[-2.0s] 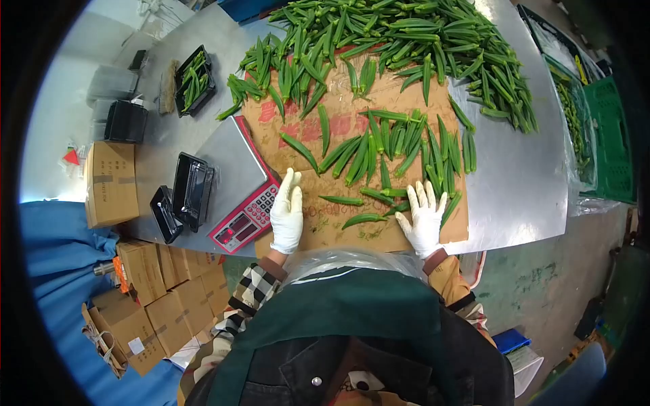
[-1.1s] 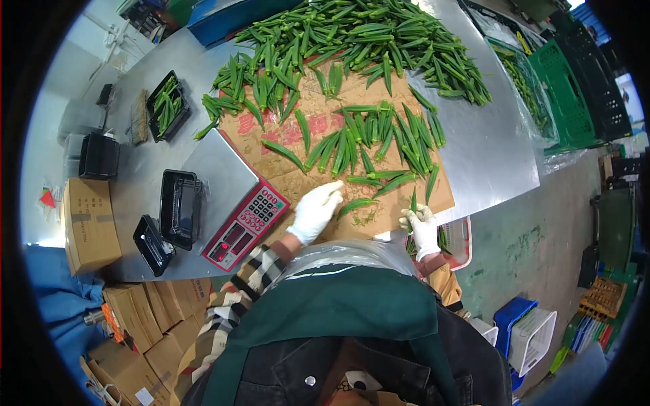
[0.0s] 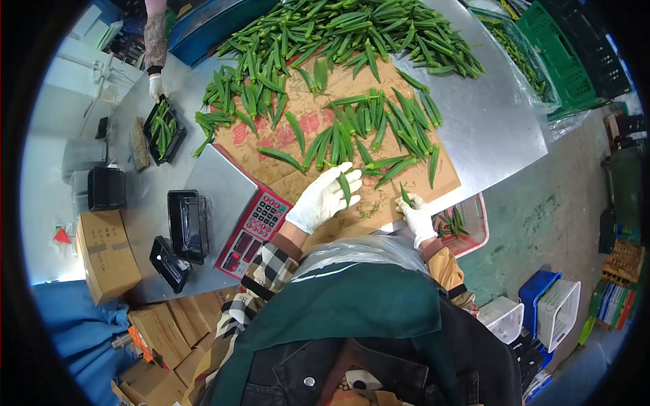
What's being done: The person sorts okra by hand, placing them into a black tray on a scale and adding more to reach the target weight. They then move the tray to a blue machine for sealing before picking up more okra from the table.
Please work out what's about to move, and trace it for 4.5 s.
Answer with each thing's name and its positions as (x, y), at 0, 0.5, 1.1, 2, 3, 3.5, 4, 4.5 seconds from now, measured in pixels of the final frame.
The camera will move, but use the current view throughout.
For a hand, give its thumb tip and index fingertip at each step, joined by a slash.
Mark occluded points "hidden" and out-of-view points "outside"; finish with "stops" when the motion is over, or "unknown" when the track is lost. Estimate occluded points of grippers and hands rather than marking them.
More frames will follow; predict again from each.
small okra pod: (406, 197) (406, 196) (407, 194) (418, 195) (468, 185) (453, 180) (448, 188) (441, 190)
bunch of okra pods: (344, 188) (332, 185) (269, 150) (306, 148) (290, 152) (292, 155) (322, 142) (336, 157)
left hand: (336, 171)/(351, 165) (341, 188)/(338, 184) (279, 147)/(274, 151) (309, 160)/(306, 163) (291, 139)/(297, 131) (302, 139)/(301, 133) (318, 146)/(321, 137) (326, 162)/(328, 152)
right hand: (399, 200)/(399, 198) (398, 199)/(399, 197) (400, 199)/(401, 197) (410, 198)/(409, 196) (461, 188)/(459, 184) (445, 185)/(444, 180) (440, 193)/(438, 188) (434, 194)/(432, 190)

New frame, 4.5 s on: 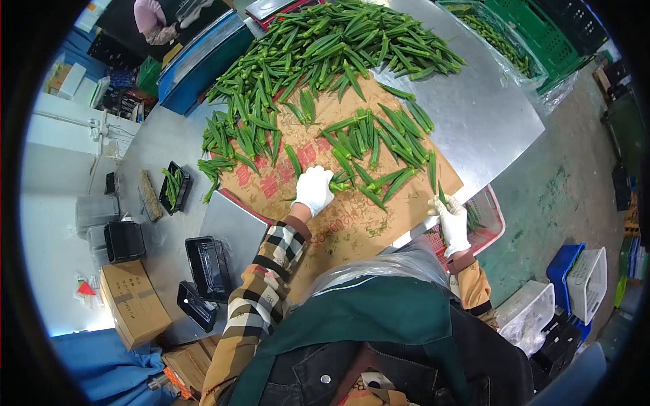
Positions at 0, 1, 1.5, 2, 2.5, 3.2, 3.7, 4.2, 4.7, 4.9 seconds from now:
bunch of okra pods: (336, 184) (322, 213) (315, 222) (330, 201) (317, 208) (174, 271) (237, 241) stops
black plastic tray: (208, 268) (208, 268) (208, 268) (208, 268) (208, 268) (211, 271) (230, 242) stops
left hand: (328, 190)/(328, 180) (311, 204)/(323, 187) (304, 215)/(317, 200) (331, 211)/(331, 193) (312, 203)/(325, 189) (159, 271)/(164, 246) (208, 240)/(197, 231) (194, 272)/(191, 272) (218, 264)/(203, 256) (207, 259)/(190, 258)
right hand: (436, 202)/(435, 198) (387, 188)/(388, 175) (365, 206)/(367, 198) (324, 223)/(327, 194) (308, 241)/(319, 190) (373, 192)/(365, 189) (366, 196)/(359, 194) (414, 175)/(414, 174) (426, 173)/(433, 159) (420, 175)/(422, 164)

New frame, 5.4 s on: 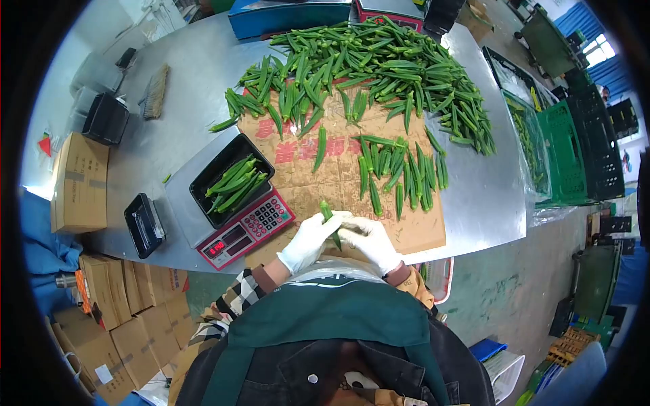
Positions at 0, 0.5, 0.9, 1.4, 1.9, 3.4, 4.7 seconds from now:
pair of okra pods: (330, 221) (329, 200) (328, 201) (221, 163) (223, 174) stops
long okra pod: (375, 197) (375, 197) (375, 197) (375, 195) (374, 196) (469, 206) (469, 205)
left hand: (341, 221)/(348, 215) (340, 215)/(336, 193) (338, 205)/(335, 192) (228, 176)/(209, 155) (300, 191)/(295, 162) unknown
right hand: (342, 234)/(337, 221) (399, 210)/(401, 204) (342, 229)/(340, 218) (373, 210)/(382, 196) (378, 212)/(386, 201) (470, 215)/(477, 213) (471, 214)/(479, 211)

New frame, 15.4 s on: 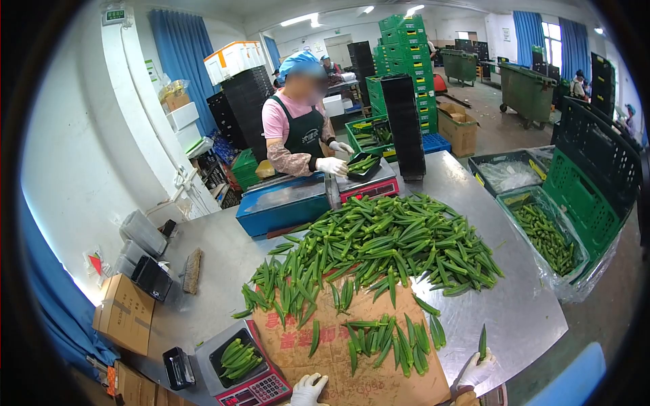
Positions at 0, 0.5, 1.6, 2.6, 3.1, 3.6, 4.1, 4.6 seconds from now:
long okra pod: (482, 343) (483, 344) (483, 343) (482, 343) (482, 344) (493, 336) (366, 370) (367, 373)
right hand: (478, 356)/(487, 350) (478, 356)/(487, 351) (478, 357)/(487, 351) (479, 357)/(487, 351) (479, 356)/(487, 351) (488, 346)/(484, 345) (372, 380)/(374, 374) (374, 382)/(372, 380)

